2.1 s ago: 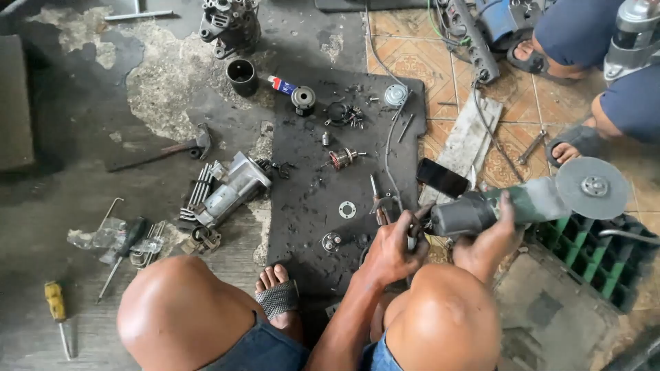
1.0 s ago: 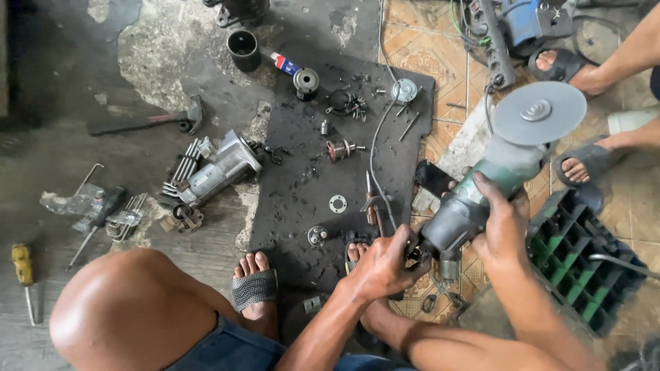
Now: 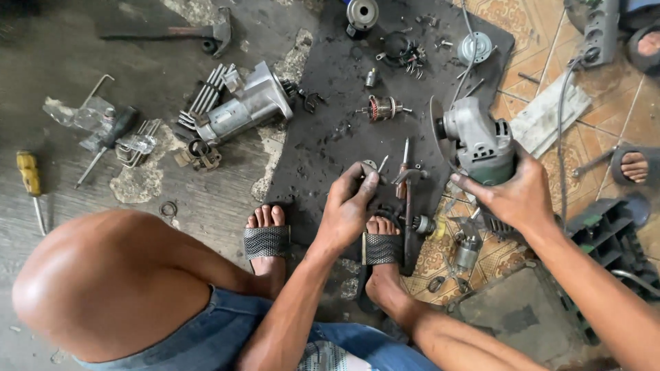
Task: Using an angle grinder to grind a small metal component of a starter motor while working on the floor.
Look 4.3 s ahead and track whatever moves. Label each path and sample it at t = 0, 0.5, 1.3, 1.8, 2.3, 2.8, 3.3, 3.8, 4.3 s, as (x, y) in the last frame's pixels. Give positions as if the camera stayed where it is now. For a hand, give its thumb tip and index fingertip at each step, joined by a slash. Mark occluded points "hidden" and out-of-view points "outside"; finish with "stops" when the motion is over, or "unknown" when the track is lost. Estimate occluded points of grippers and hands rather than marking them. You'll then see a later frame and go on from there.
angle grinder: (483, 153) (461, 169) (463, 168) (468, 164) (465, 175) (473, 181) (469, 174) (461, 190) (464, 187)
thin metal pin: (381, 167) (382, 167) (380, 169) (384, 173) (384, 175) (390, 177) (387, 176) (387, 181) (389, 181)
left hand: (376, 173)/(374, 191) (374, 170)/(371, 184) (373, 174)/(369, 187) (376, 176)/(373, 192) (376, 176)/(372, 191) (382, 179)/(377, 193) (378, 177)/(374, 191) (384, 179)/(378, 195) (388, 185)/(380, 192)
right hand: (456, 183)/(487, 146) (450, 197)/(475, 155) (453, 182)/(482, 146) (456, 181)/(489, 141) (463, 185)/(479, 152) (466, 189)/(486, 158) (464, 179)/(484, 151) (449, 206)/(475, 160) (453, 200)/(477, 158)

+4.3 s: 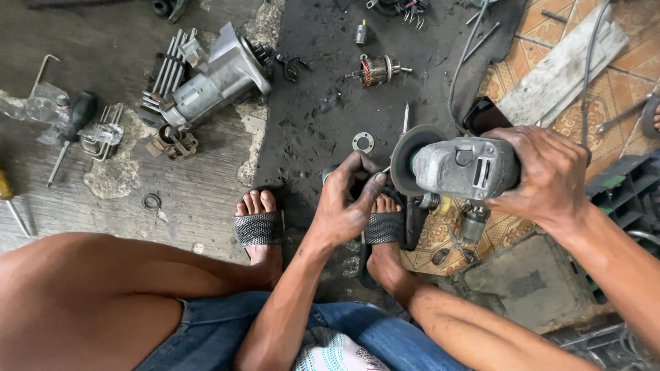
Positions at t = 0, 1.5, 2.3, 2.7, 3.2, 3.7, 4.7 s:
angle grinder: (474, 168) (498, 160) (483, 174) (488, 173) (488, 172) (503, 173) (487, 179)
thin metal pin: (386, 170) (392, 168) (394, 172) (396, 174) (397, 175) (398, 174) (398, 180)
left hand: (384, 175)/(376, 183) (381, 170)/(384, 189) (387, 178)/(383, 186) (386, 177)/(382, 190) (386, 174)/(390, 195) (388, 176)/(388, 187) (392, 179)/(388, 198)
right hand: (461, 183)/(491, 134) (485, 170)/(522, 130) (483, 212)/(506, 140) (476, 201)/(507, 140) (479, 181)/(506, 141) (493, 185)/(527, 141) (480, 196)/(507, 146)

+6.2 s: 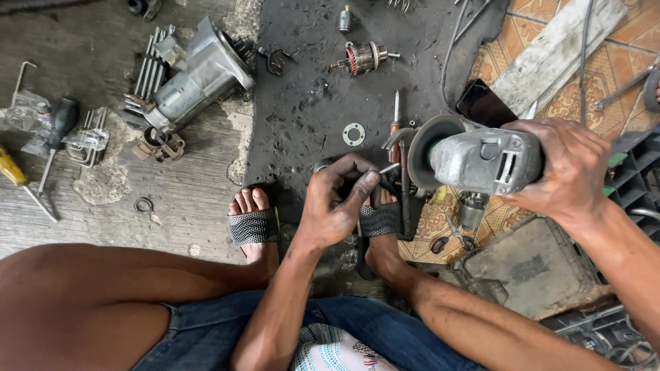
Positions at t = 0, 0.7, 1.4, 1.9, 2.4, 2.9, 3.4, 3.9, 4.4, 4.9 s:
left hand: (379, 174)/(381, 184) (380, 173)/(377, 185) (375, 173)/(363, 177) (378, 176)/(368, 184) (379, 176)/(374, 177) (375, 171)/(378, 178) (372, 171)/(377, 183) stops

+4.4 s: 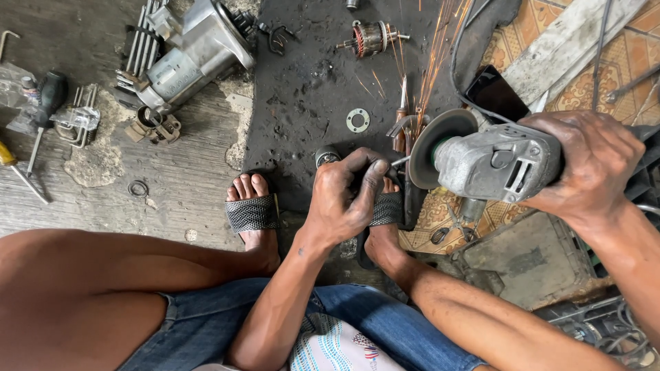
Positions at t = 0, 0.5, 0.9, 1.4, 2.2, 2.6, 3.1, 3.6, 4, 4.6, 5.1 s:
angle grinder: (503, 162) (503, 163) (502, 159) (513, 162) (514, 154) (516, 153) (521, 149) (506, 157) stops
thin metal pin: (398, 162) (398, 163) (398, 162) (398, 160) (352, 172) (354, 215) (378, 141) (398, 148) (404, 154) stops
left hand: (383, 162)/(389, 178) (383, 163)/(390, 176) (382, 162)/(388, 177) (387, 165)/(388, 169) (343, 175)/(356, 199) (344, 208)/(365, 228) (365, 155)/(389, 157) (386, 161)/(387, 168) (394, 166)/(392, 177) (395, 171)/(391, 174) (396, 174)/(379, 179)
right hand: (497, 159)/(531, 123) (493, 163)/(532, 123) (493, 168)/(533, 122) (495, 171)/(543, 124) (502, 165)/(540, 120) (501, 165)/(541, 118) (505, 155)/(548, 116) (492, 173)/(534, 121) (487, 177)/(534, 119) (487, 176)/(532, 121) (492, 172)/(531, 122)

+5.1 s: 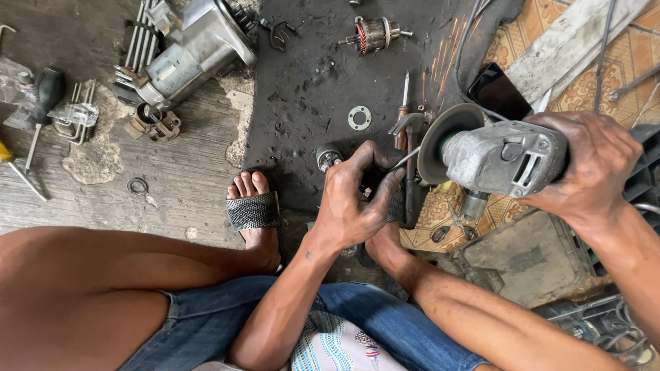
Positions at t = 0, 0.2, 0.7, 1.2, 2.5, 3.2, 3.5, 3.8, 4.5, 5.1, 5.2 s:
left hand: (400, 173)/(383, 178) (400, 173)/(381, 180) (402, 174)/(385, 182) (401, 172)/(395, 176) (395, 167)/(400, 190) (391, 163)/(403, 182) (395, 164)/(393, 170) (398, 170)/(394, 178) (401, 172)/(390, 181) (401, 175)/(393, 180) (400, 174)/(396, 179)
right hand: (496, 171)/(536, 120) (496, 168)/(537, 121) (491, 176)/(539, 121) (497, 164)/(537, 122) (498, 165)/(540, 123) (498, 173)/(552, 118) (500, 166)/(546, 122) (493, 171)/(539, 121) stops

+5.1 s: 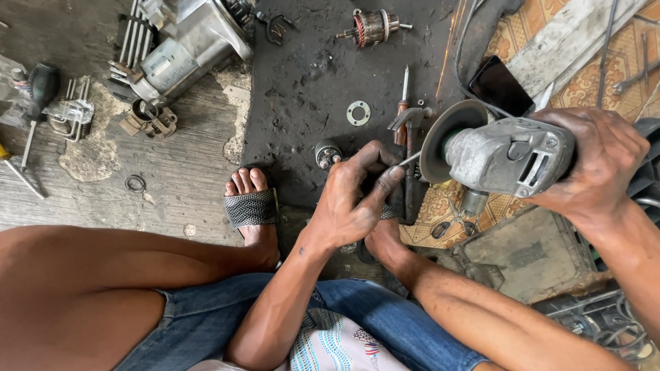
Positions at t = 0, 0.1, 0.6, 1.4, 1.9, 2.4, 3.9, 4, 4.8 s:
right hand: (501, 159)/(542, 116) (497, 169)/(543, 117) (500, 164)/(540, 119) (509, 160)/(546, 120) (504, 163)/(545, 120) (499, 174)/(545, 120) (499, 166)/(542, 119) (502, 161)/(549, 117) (513, 172)/(551, 125)

